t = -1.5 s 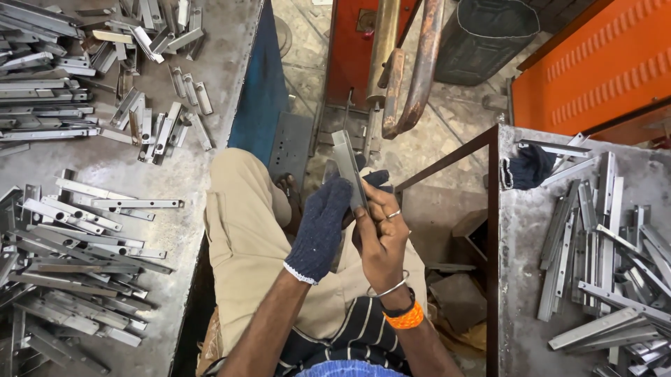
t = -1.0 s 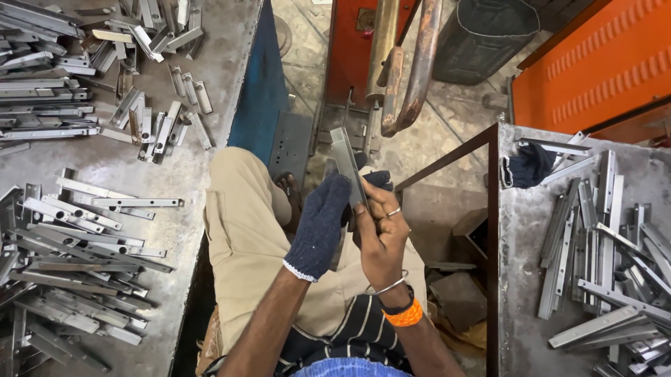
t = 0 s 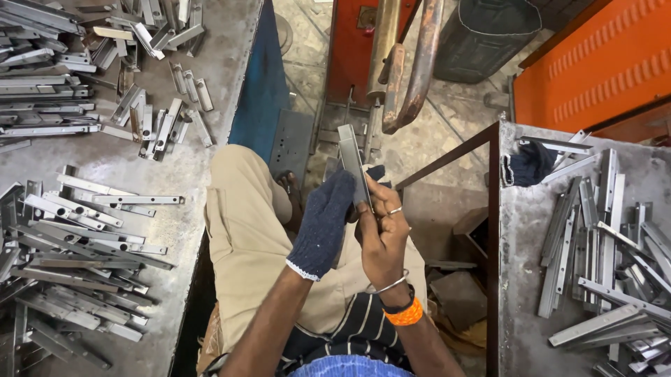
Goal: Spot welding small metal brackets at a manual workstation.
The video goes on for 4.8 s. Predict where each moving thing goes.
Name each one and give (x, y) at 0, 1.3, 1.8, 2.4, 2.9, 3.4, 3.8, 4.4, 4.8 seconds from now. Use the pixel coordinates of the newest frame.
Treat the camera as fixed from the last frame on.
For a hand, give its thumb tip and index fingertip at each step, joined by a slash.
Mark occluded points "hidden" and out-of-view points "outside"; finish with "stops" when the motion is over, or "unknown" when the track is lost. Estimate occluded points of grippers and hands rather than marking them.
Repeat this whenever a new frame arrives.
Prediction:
steel channel with fitted bracket: (354, 170) (356, 169) (349, 168) (370, 175) (408, 171) (412, 164) (405, 115) (407, 106) (398, 126)
left hand: (347, 192)/(357, 181) (350, 182)/(359, 194) (338, 173)/(357, 179) (364, 184)/(380, 177) (405, 165)/(429, 168) (407, 159)/(424, 169) (407, 161)/(398, 124) (416, 165)/(405, 121) (388, 179)/(381, 146)
right hand: (362, 206)/(365, 178) (362, 205)/(366, 177) (355, 212)/(358, 172) (376, 214)/(381, 186) (408, 201)/(417, 173) (412, 206)/(427, 167) (403, 158)/(420, 128) (404, 156)/(419, 126) (395, 177)/(410, 156)

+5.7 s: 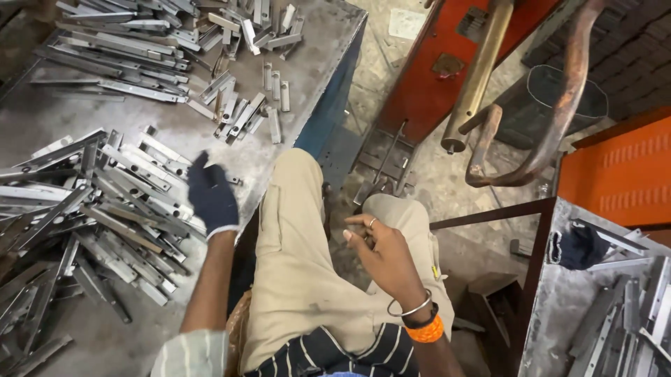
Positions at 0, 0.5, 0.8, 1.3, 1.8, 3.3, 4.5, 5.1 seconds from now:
steel channel with fitted bracket: (261, 172) (173, 169) stops
short steel bracket: hidden hidden hidden (439, 226) (469, 256) (465, 268) (444, 248) (432, 228)
long steel channel: hidden hidden hidden hidden hidden (606, 327) (517, 273) (460, 228)
left hand: (215, 167)/(203, 154) (273, 138)/(267, 140) (264, 139)/(259, 145) (426, 262)/(432, 250) (470, 280)/(476, 263) (475, 262)/(477, 263) (453, 244)/(455, 239) (429, 221)/(438, 219)
right hand: (348, 235)/(348, 221) (358, 231)/(358, 222) (360, 227)/(357, 218) (439, 226)/(432, 220) (565, 277)/(568, 284) (588, 315)/(598, 323) (523, 266)/(531, 263) (458, 240)/(463, 227)

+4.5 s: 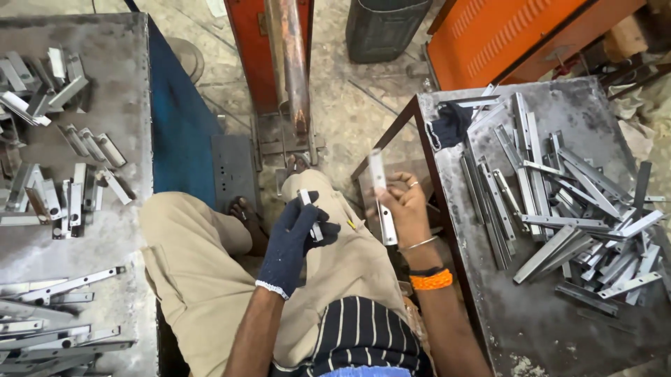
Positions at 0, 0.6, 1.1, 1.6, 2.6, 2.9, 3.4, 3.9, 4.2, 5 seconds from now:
short steel bracket: (311, 215) (285, 206) (277, 200) (272, 186) (270, 173) (269, 173) (264, 171) (269, 169) (269, 168) (265, 172)
long steel channel: (382, 197) (305, 191) (288, 195) (282, 187) (285, 177) (286, 177) (282, 172) (288, 172) (289, 171) (283, 175)
left hand: (314, 207)/(319, 200) (276, 202)/(289, 194) (269, 202)/(278, 206) (273, 191)/(290, 187) (269, 188)/(282, 188) (272, 191)/(285, 180) (263, 186)/(281, 184) (272, 197)/(276, 180) (273, 196)/(278, 180) (263, 185)/(285, 188)
right hand: (381, 188)/(389, 181) (306, 205)/(307, 190) (294, 209)/(294, 190) (292, 212)/(287, 194) (298, 214)/(294, 190) (297, 216)/(294, 193) (289, 219)/(288, 191) (292, 215)/(291, 198) (292, 213)/(294, 198) (290, 218)/(288, 200)

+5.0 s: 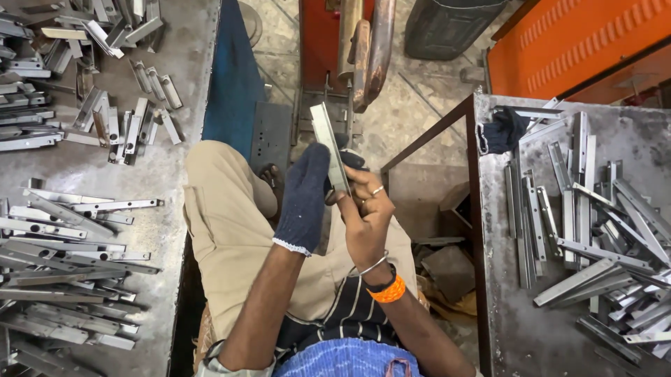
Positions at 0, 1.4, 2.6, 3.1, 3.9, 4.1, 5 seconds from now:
long steel channel: (331, 150) (374, 144) (364, 123) (231, 165) (65, 217) stops
short steel bracket: (170, 127) (170, 127) (170, 127) (170, 127) (159, 128) (156, 128) (370, 163)
left hand: (321, 151)/(339, 159) (364, 130)/(381, 132) (360, 182)/(362, 177) (179, 188)/(185, 192) (181, 141)/(169, 145) (172, 140)/(165, 144) (348, 171)/(359, 176)
right hand: (341, 188)/(342, 170) (374, 197)/(387, 153) (364, 186)/(369, 154) (259, 220)/(264, 203) (279, 215)/(279, 201) (288, 213)/(289, 200) (386, 197)/(375, 183)

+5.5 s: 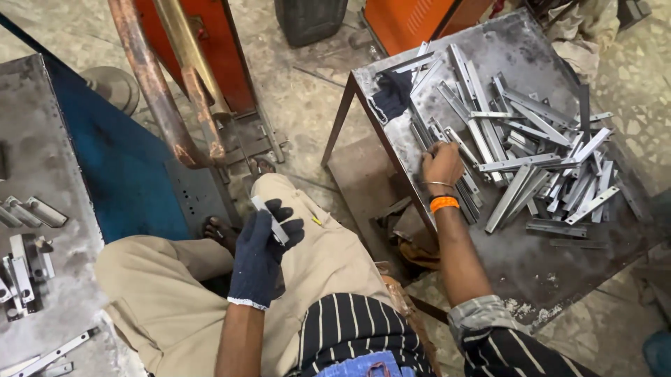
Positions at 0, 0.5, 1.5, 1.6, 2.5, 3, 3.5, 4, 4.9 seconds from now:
short steel bracket: (270, 220) (269, 224) (161, 242) (167, 237) (199, 229) (200, 224) (191, 229) (195, 210) hidden
long steel channel: (435, 152) (389, 164) (214, 227) (217, 224) (238, 215) (239, 213) (232, 214) (241, 199) (221, 160)
left hand: (263, 215)/(277, 204) (265, 218)/(279, 208) (192, 239)/(208, 223) (195, 240)/(211, 225) (216, 241)/(235, 226) (221, 236)/(241, 223) (206, 233)/(232, 215) (206, 212)/(243, 196) (199, 224)/(196, 195)
right hand: (425, 152)/(432, 151) (389, 160)/(399, 152) (226, 269)/(214, 246) (236, 271)/(224, 246) (258, 254)/(257, 244) (257, 252)/(258, 241) (246, 259)/(248, 245) (251, 243)/(260, 235) (239, 216)/(232, 179)

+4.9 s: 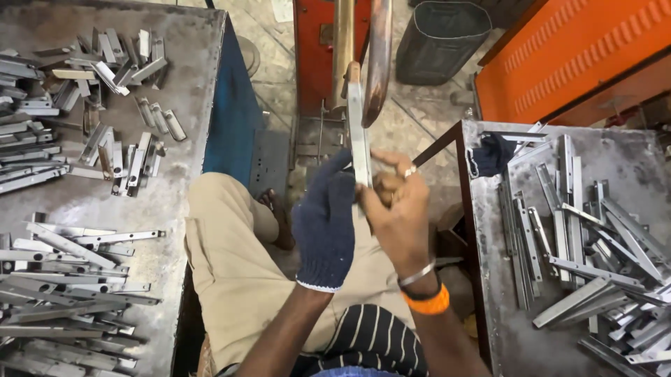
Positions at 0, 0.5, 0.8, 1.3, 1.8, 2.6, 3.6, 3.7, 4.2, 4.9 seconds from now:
long steel channel: (359, 136) (358, 130) (358, 164) (250, 176) (172, 206) (61, 250) hidden hidden hidden hidden
short steel bracket: hidden hidden hidden hidden hidden (146, 169) (330, 203) (338, 213) (357, 219) (359, 214)
long steel channel: hidden hidden hidden hidden hidden hidden hidden hidden (517, 211) (498, 201)
left hand: (345, 178)/(345, 154) (370, 190)/(350, 146) (365, 221)/(343, 179) (250, 187)/(262, 186) (95, 245)/(67, 247) (149, 181)/(144, 187) (331, 216)/(315, 186) (346, 228)/(344, 193) (363, 201)/(367, 219) (365, 206)/(367, 198)
right hand: (362, 188)/(372, 155) (359, 177)/(367, 149) (359, 206)/(371, 173) (269, 219)/(268, 194) (231, 252)/(228, 235) (262, 230)/(261, 217) (337, 213)/(336, 214) (351, 217)/(354, 224) (508, 212)/(516, 211) (500, 207)/(505, 206)

